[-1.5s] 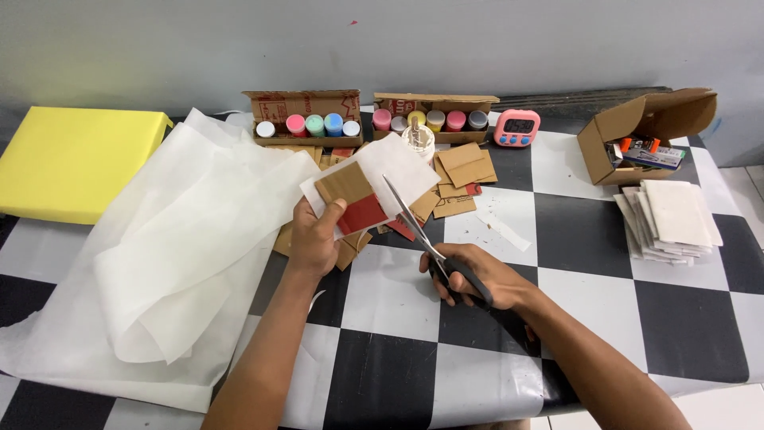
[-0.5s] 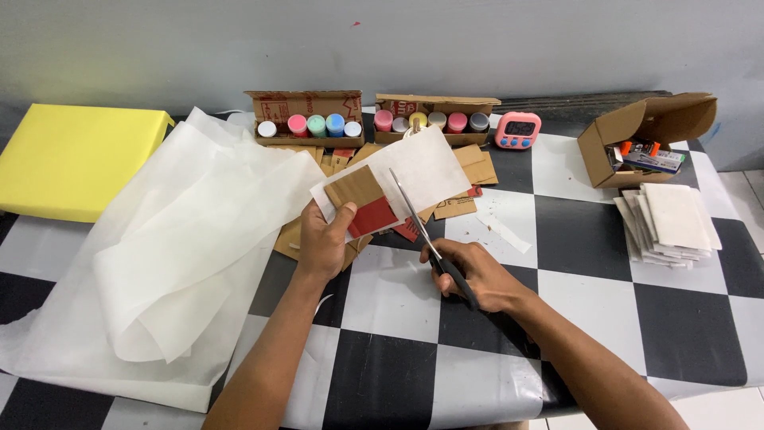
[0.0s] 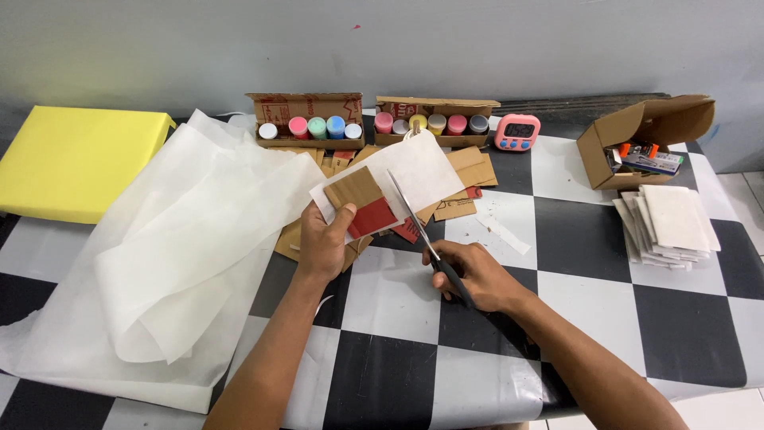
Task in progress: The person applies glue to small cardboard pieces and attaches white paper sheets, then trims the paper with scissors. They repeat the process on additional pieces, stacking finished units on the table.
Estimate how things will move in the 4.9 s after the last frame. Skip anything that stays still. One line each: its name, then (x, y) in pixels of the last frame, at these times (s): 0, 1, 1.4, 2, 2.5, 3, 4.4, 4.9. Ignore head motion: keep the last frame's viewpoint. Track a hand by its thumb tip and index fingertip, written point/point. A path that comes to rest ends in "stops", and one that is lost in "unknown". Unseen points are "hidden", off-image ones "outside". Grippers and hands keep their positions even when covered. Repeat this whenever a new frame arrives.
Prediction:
black-handled scissors: (433, 253) (435, 252) (435, 251) (450, 237) (530, 209) (530, 205) (538, 214) (538, 214)
brown and red cardboard square on white paper: (359, 203) (371, 210) (374, 213) (373, 214) (393, 229) (400, 230) (435, 263) (436, 267)
square white paper offcut: (424, 170) (420, 178) (422, 180) (412, 185) (412, 185) (412, 185) (412, 185) (402, 192)
left hand: (356, 211)/(354, 180) (370, 219)/(374, 192) (374, 218)/(380, 195) (373, 220)/(380, 201) (386, 227)/(392, 223) (394, 229)/(393, 222) (411, 240)/(405, 214) (409, 239)/(403, 222)
right hand: (424, 280)/(424, 269) (422, 280)/(427, 271) (426, 277)/(430, 267) (432, 265)/(438, 251) (546, 235)/(547, 212) (548, 237)/(562, 229) (444, 253)/(439, 230) (449, 254)/(446, 234)

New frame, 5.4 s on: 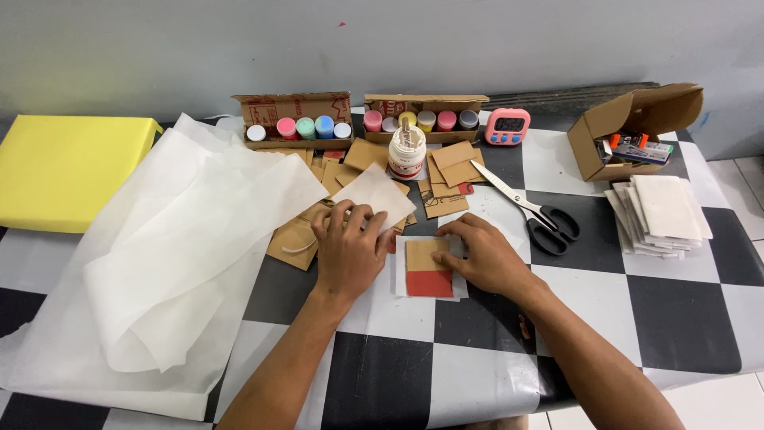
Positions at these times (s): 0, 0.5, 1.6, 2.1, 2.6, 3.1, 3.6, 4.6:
white glue jar: (407, 153) (407, 153) (407, 153) (407, 153) (403, 154) (390, 193) (381, 226) (370, 217)
clear glue spatula: (406, 131) (406, 131) (406, 131) (406, 131) (406, 131) (389, 187) (390, 201) (391, 232)
left hand: (388, 228)/(383, 216) (411, 262)/(408, 245) (418, 263)/(407, 240) (383, 224)/(382, 215) (378, 213)/(373, 218) (395, 223)/(362, 191) (389, 225)/(371, 200) (376, 220)/(361, 201)
right hand: (443, 254)/(439, 233) (448, 252)/(443, 233) (469, 232)/(460, 218) (496, 197)/(482, 187) (406, 169)/(423, 101) (400, 211)/(403, 158) (393, 234)/(381, 222) (400, 240)/(397, 249)

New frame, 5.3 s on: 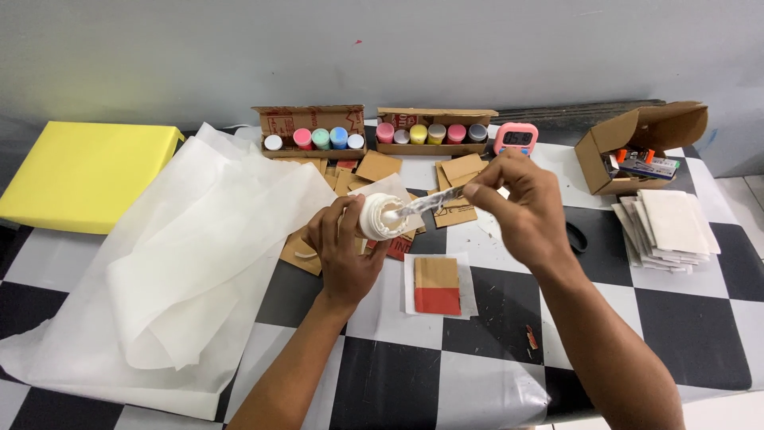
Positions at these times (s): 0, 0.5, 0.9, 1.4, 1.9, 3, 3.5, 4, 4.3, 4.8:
white glue jar: (381, 217) (384, 218) (385, 219) (387, 221) (375, 206) (419, 163) stops
clear glue spatula: (430, 202) (431, 199) (434, 196) (453, 178) (501, 175) (481, 197) (485, 221) (487, 245) (484, 268) (472, 264)
left hand: (391, 228)/(361, 201) (398, 232)/(364, 198) (400, 233)/(368, 197) (404, 238)/(367, 199) (398, 226)/(358, 191) (441, 292)/(439, 264) (431, 307)/(427, 282) (430, 300)/(425, 277) stops
right hand: (468, 190)/(471, 196) (472, 187)/(471, 193) (475, 182)/(474, 188) (501, 165)/(496, 168) (558, 153)/(559, 162) (511, 171)/(511, 172) (502, 205)/(502, 201) (527, 241)/(523, 237) (516, 247)/(511, 246) (500, 244)/(493, 243)

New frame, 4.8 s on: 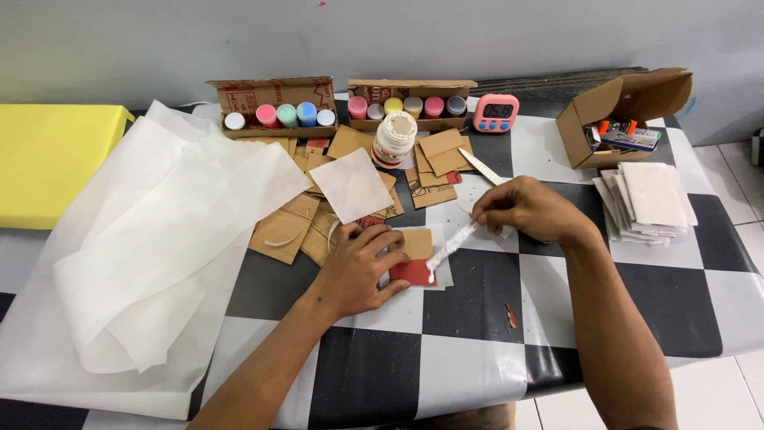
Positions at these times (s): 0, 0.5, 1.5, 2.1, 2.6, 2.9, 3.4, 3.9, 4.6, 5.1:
clear glue spatula: (452, 245) (455, 226) (452, 235) (455, 226) (456, 235) (451, 228) (452, 233) (449, 227) (451, 221) (455, 213)
right hand: (481, 223)/(473, 222) (486, 207)/(478, 206) (479, 212)/(471, 210) (487, 203)/(478, 204) (481, 214)/(479, 216) (477, 207)/(473, 211) (480, 215)/(475, 214) (478, 214)/(472, 208) (485, 205)/(477, 202) (488, 200)/(479, 197)

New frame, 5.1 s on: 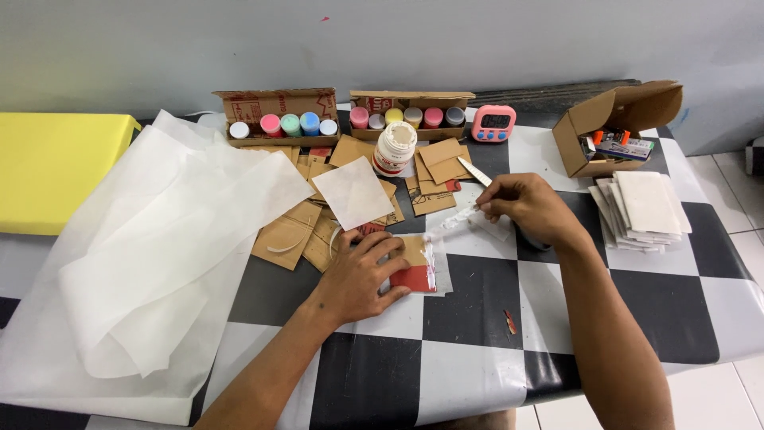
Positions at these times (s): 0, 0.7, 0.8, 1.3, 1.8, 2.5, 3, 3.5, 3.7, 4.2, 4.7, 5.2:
clear glue spatula: (454, 221) (451, 241) (453, 248) (448, 249) (453, 225) (453, 220) (450, 221) (457, 220) (460, 222) (460, 223) (462, 229) (457, 243)
right hand: (486, 208)/(477, 205) (480, 223)/(468, 221) (480, 227)/(470, 227) (471, 228)/(462, 227) (486, 205)/(475, 205) (487, 201)/(477, 204) (482, 205)/(474, 202) (492, 199)/(486, 202) (494, 202)/(490, 206) (492, 205)/(487, 208) (493, 219)/(490, 224) (489, 253)/(487, 255)

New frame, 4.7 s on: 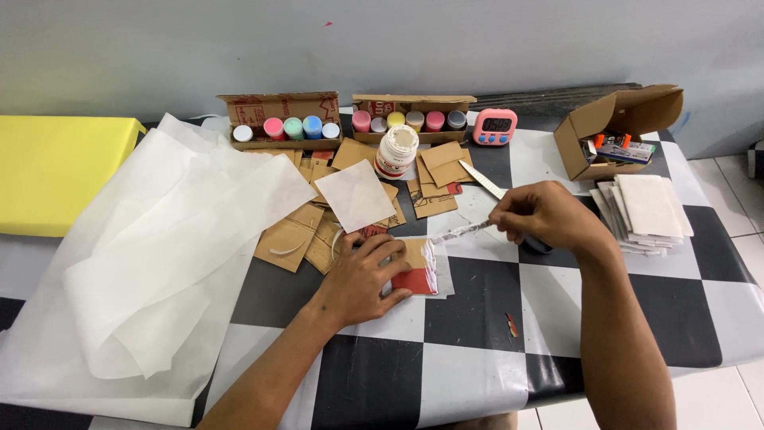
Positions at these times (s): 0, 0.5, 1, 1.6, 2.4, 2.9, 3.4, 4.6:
clear glue spatula: (463, 232) (459, 245) (461, 257) (458, 240) (453, 240) (455, 224) (456, 239) (457, 251)
right hand: (494, 222)/(491, 226) (491, 255)/(489, 257) (495, 258)/(493, 262) (493, 234)/(489, 232) (487, 226)/(480, 226) (489, 216)/(482, 212) (490, 223)/(482, 223) (483, 233)/(475, 235)

